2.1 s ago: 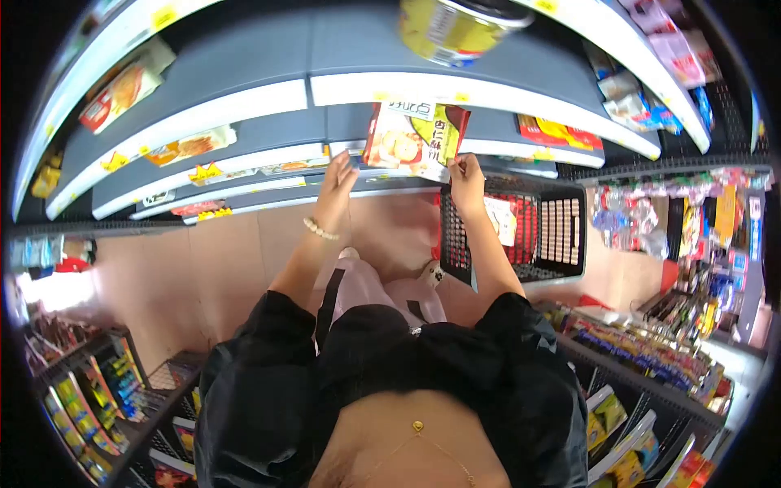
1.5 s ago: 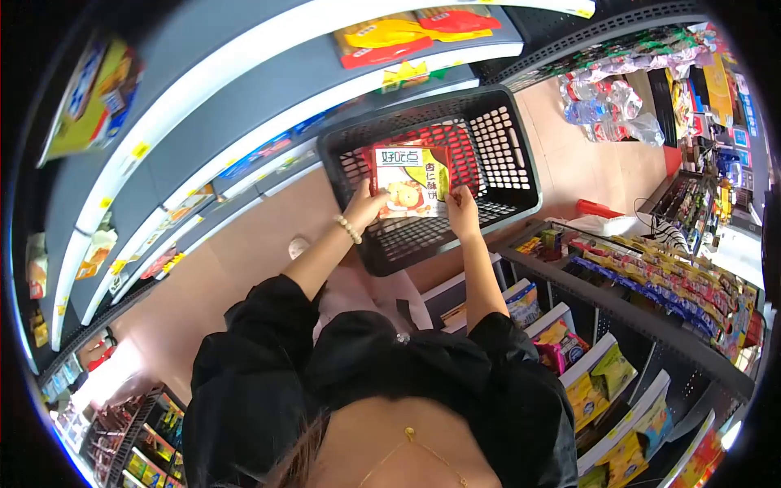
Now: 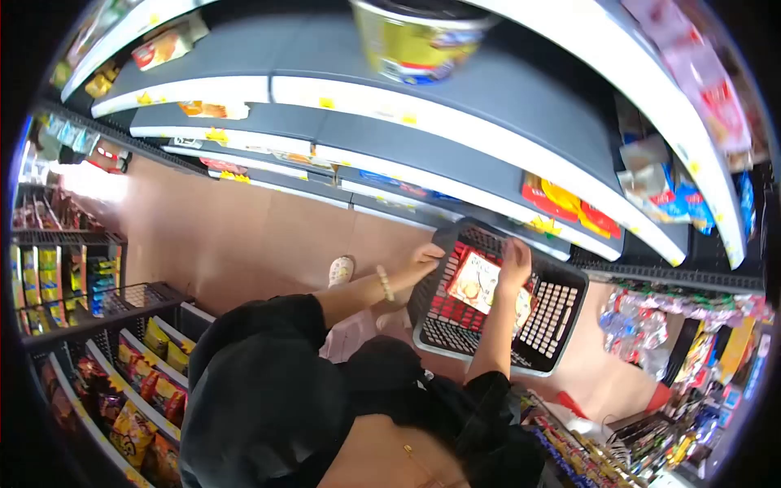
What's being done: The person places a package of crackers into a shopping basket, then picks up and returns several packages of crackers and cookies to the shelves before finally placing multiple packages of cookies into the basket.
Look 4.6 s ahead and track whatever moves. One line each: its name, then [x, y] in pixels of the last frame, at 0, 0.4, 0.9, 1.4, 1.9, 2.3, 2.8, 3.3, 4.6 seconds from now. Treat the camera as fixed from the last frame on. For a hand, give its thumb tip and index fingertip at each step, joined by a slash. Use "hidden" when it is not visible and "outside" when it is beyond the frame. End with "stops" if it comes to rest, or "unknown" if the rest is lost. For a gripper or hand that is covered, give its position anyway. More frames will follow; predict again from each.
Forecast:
red and white almond cracker pack: hidden hidden hidden [401, 162] [481, 305] [516, 311] stops
red and white almond cracker pack: [473, 279] [473, 279] [473, 279] [473, 279] [473, 279] [473, 279] [473, 279] [480, 280] [329, 138]
left hand: [437, 264]/[443, 254] [284, 214]/[287, 202] [252, 203]/[257, 196] [305, 169]/[315, 158] [463, 296]/[467, 284] [510, 315]/[512, 306] [508, 305]/[508, 294] [463, 285]/[456, 271] [299, 151]/[298, 133]
right hand: [509, 245]/[512, 240] [418, 107]/[428, 96] [415, 101]/[424, 97] [437, 172]/[437, 171] [501, 331]/[501, 333] [531, 331]/[531, 331] [521, 320]/[526, 323] [482, 290]/[492, 292] [347, 159]/[370, 142]

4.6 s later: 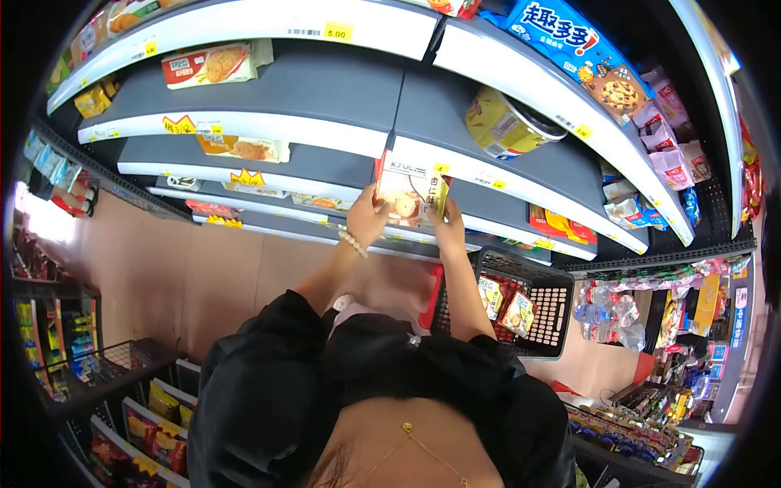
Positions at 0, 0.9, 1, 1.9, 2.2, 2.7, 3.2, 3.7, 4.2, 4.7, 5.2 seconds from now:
red and white almond cracker pack: [517, 314] [517, 314] [517, 314] [517, 314] [517, 314] [517, 314] [517, 314] [530, 311] [513, 289] [425, 231] hidden
red and white almond cracker pack: [411, 192] hidden hidden hidden hidden hidden hidden hidden hidden [408, 164] hidden
left hand: [386, 203]/[379, 185] [402, 144]/[399, 142] [400, 145]/[396, 144] [400, 238]/[404, 228] [437, 290]/[440, 285] [497, 315]/[500, 311] [491, 315]/[495, 310] [496, 321]/[498, 315] [503, 307]/[495, 286] [403, 244]/[404, 234] [421, 148]/[415, 140]
right hand: [429, 211]/[442, 195] [456, 170]/[462, 162] [456, 172]/[463, 164] [473, 259]/[485, 251] [495, 325]/[501, 322] [517, 318]/[513, 319] [504, 322]/[500, 322] [525, 319]/[523, 320] [505, 319]/[506, 317] [462, 263]/[463, 259] [468, 159]/[464, 155]

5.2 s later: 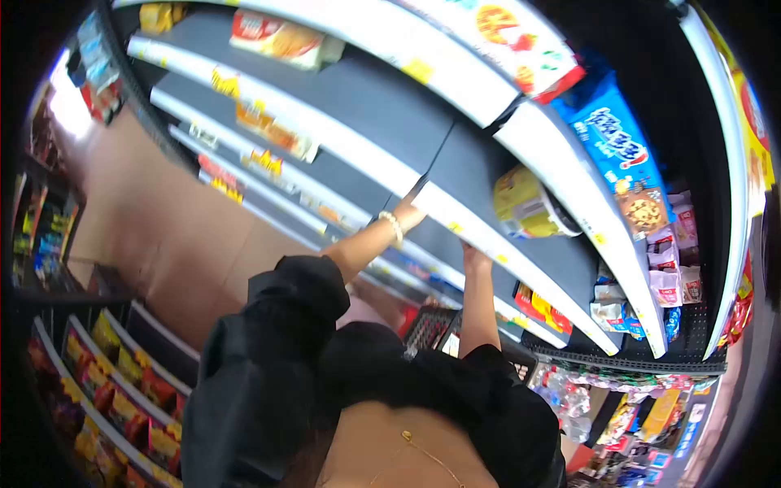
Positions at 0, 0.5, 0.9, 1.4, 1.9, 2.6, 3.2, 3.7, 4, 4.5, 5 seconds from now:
red and white almond cracker pack: [449, 353] [449, 353] [449, 353] [449, 353] [450, 353] [443, 356] [488, 310] [434, 215] [427, 213] hidden hidden
left hand: [443, 199]/[440, 189] [436, 192]/[430, 182] [424, 228]/[421, 213] [426, 335]/[430, 328] [465, 357]/[462, 350] [450, 359]/[448, 354] [470, 321]/[474, 300] [419, 203]/[417, 189] [416, 194]/[415, 179] [422, 274]/[426, 253] [454, 373]/[460, 368]
right hand: [481, 223]/[478, 217] [490, 207]/[491, 203] [481, 263]/[484, 259] [461, 368]/[464, 365] [453, 371]/[459, 370] [453, 371]/[455, 371] [488, 342]/[496, 336] [459, 215]/[463, 211] [449, 215]/[456, 211] [476, 303]/[489, 298] [461, 377]/[456, 379]

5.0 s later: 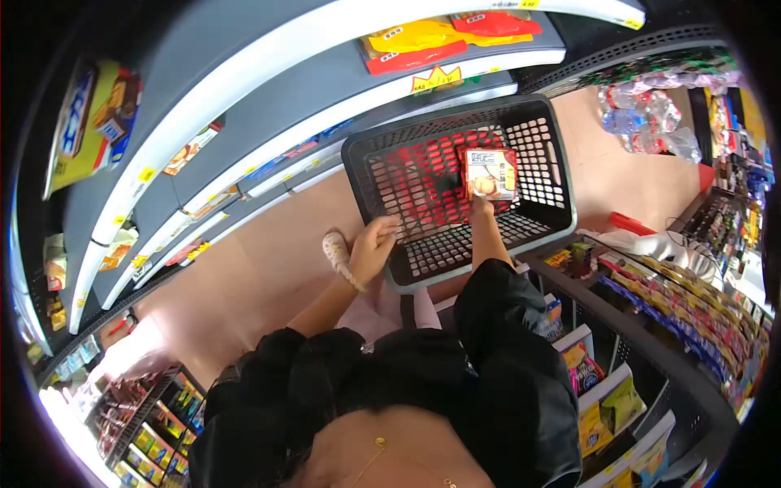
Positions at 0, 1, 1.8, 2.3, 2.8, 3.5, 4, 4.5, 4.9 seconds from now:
red and white almond cracker pack: [491, 174] [467, 171] [196, 231] [189, 168] [196, 168] [190, 166] stops
left hand: [393, 236]/[397, 221] [400, 235]/[394, 217] [178, 271]/[178, 248] [158, 193]/[159, 183] [169, 190]/[167, 188] [153, 288]/[150, 282] [139, 288]/[135, 279] unknown
right hand: [473, 190]/[475, 194] [469, 204]/[467, 199] [243, 244]/[253, 220] [227, 141]/[227, 131] [224, 149]/[227, 134] [183, 227]/[181, 214] [131, 299]/[127, 285] unknown

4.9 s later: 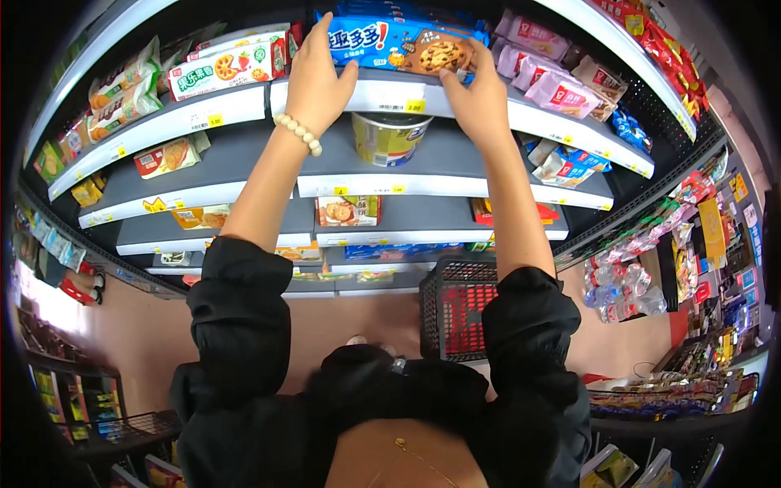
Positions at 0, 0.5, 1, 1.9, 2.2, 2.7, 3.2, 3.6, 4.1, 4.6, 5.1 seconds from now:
blue chocolate chip cookie pack: [400, 46] [420, 86] [504, 286] [469, 308] stops
blue chocolate chip cookie pack: [409, 15] [409, 15] [409, 15] [409, 15] [409, 15] [409, 15] [409, 37] [484, 59] [514, 308] [469, 327] [469, 318]
left hand: [351, 61]/[330, 20] [335, 98]/[313, 58] [471, 282]/[473, 263] [469, 307]/[457, 305] [484, 300]/[480, 298] [458, 177]/[454, 150] [364, 40]/[331, 16] [433, 73]/[410, 18] [487, 310]/[482, 292] [454, 328]/[446, 328] [462, 314]/[450, 313]
right hand: [446, 73]/[474, 43] [489, 122]/[528, 97] [532, 297]/[544, 289] [492, 306]/[491, 304] [508, 302]/[505, 302] [562, 216]/[559, 196] [458, 67]/[465, 60] [544, 113]/[556, 98] [531, 324]/[534, 321] [482, 325]/[481, 323] [482, 316]/[481, 316]

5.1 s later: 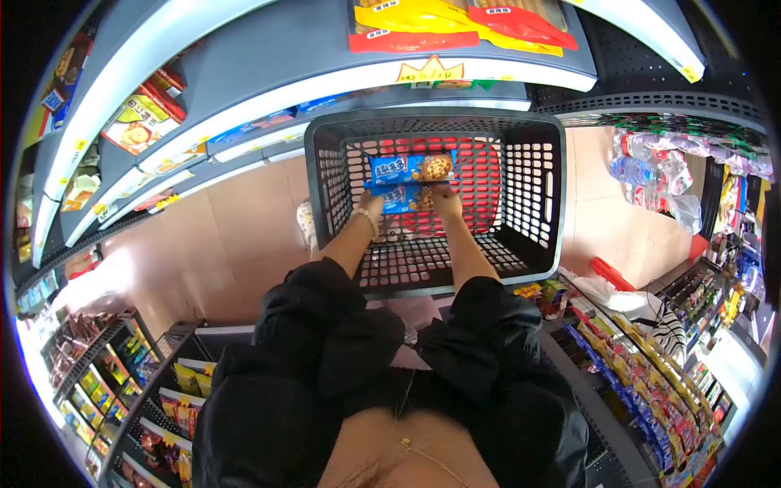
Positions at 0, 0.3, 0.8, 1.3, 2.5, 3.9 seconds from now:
blue chocolate chip cookie pack: hidden hidden hidden hidden [250, 407] [412, 200]
left hand: [386, 200]/[375, 193] [383, 219]/[384, 205] unknown
right hand: [433, 193]/[435, 190] [439, 210]/[443, 206] unknown

